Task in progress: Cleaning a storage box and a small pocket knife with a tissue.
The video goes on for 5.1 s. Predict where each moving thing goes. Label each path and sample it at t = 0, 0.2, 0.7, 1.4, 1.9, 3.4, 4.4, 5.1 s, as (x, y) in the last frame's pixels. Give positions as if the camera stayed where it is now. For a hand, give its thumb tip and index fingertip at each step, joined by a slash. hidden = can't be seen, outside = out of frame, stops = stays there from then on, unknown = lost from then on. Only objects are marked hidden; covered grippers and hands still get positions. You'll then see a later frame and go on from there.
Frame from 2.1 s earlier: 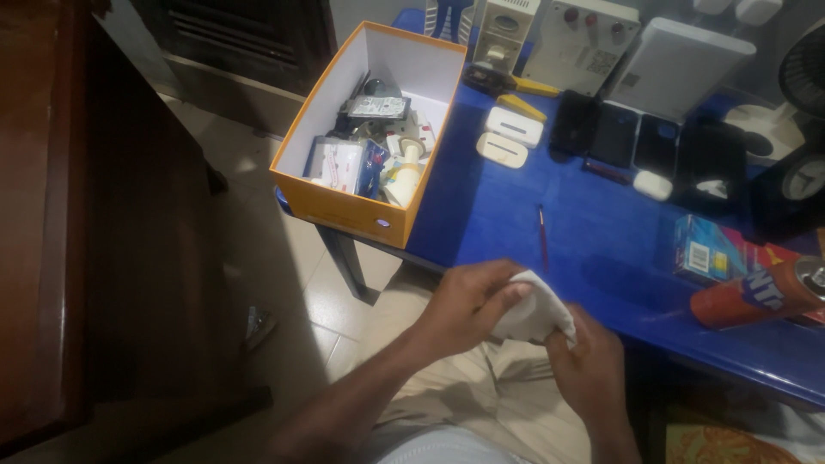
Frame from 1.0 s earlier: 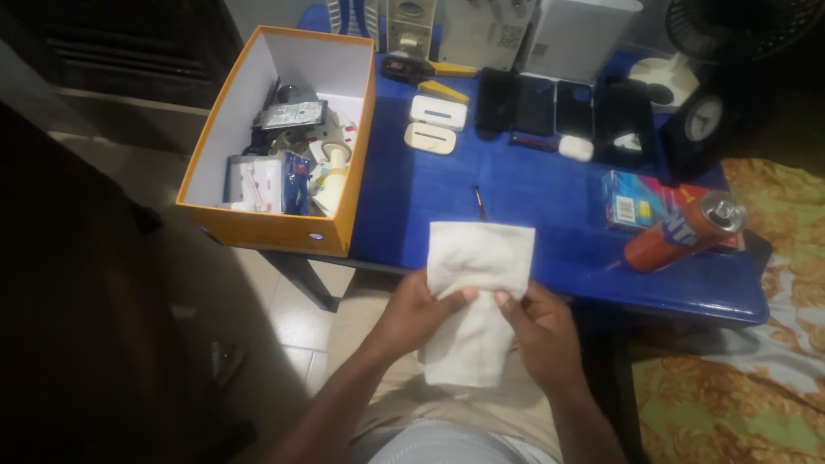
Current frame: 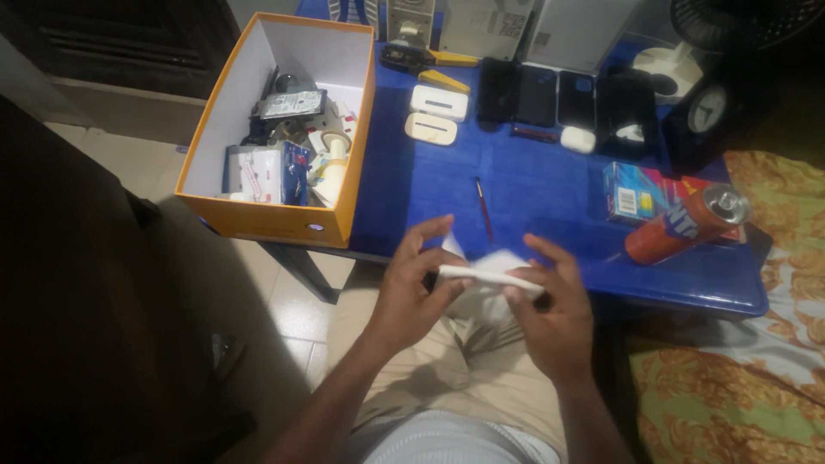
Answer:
white tissue: (490, 278) (492, 296) (495, 290) (493, 296) (490, 297) (493, 296) (500, 297) (507, 301)
left hand: (464, 282)/(463, 267) (472, 279)/(469, 267) (487, 297)/(480, 267) (479, 285)/(482, 272) (477, 283)/(481, 276) (479, 280)/(485, 273) (479, 276)/(489, 274) (497, 290)/(498, 279)

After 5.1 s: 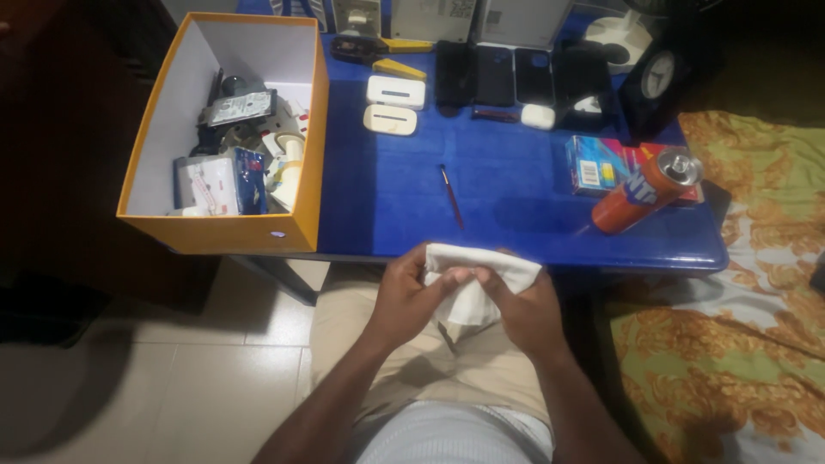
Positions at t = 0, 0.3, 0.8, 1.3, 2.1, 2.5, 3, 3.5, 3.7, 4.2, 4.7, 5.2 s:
white tissue: (476, 280) (485, 272) (480, 275) (487, 274) (513, 251) (550, 256) (684, 277) (741, 249) (748, 247) (755, 243) stops
left hand: (463, 271)/(464, 259) (454, 266)/(460, 260) (463, 251)/(469, 257) (475, 254)/(479, 256) (508, 250)/(503, 243) (541, 234)/(557, 238) (687, 258)/(682, 255) (729, 238)/(723, 238) (730, 236)/(727, 233) (734, 238)/(732, 233) stops
right hand: (480, 272)/(478, 259) (496, 264)/(491, 250) (496, 268)/(492, 253) (505, 265)/(501, 251) (539, 256)/(542, 247) (690, 240)/(678, 243) (766, 263)/(748, 266) (732, 244)/(727, 249) (724, 216)/(744, 220) (694, 199)/(756, 192) (688, 205)/(753, 199) (773, 226)/(750, 224)

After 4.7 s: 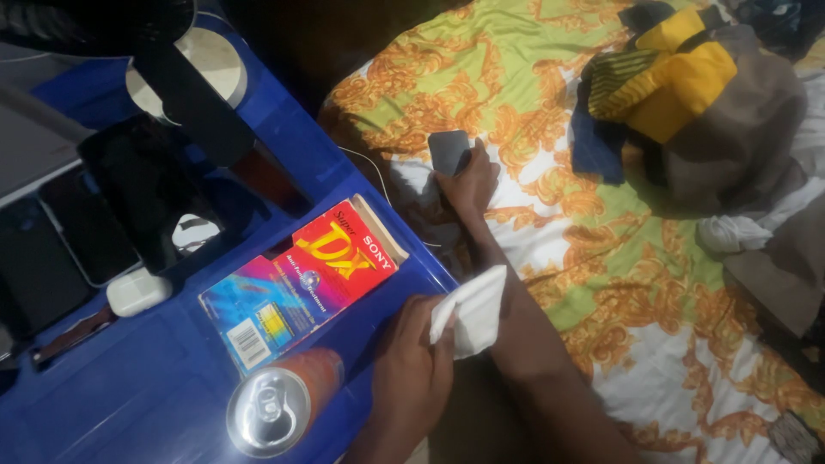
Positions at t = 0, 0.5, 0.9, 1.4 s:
white tissue: (474, 311) (475, 315) (471, 364) (386, 451)
left hand: (449, 322)/(449, 302) (452, 325)/(447, 305) (446, 358)/(455, 344) (348, 445)/(354, 419)
right hand: (435, 175)/(482, 139) (495, 219)/(480, 209) (476, 353)/(474, 329) (402, 429)/(386, 399)

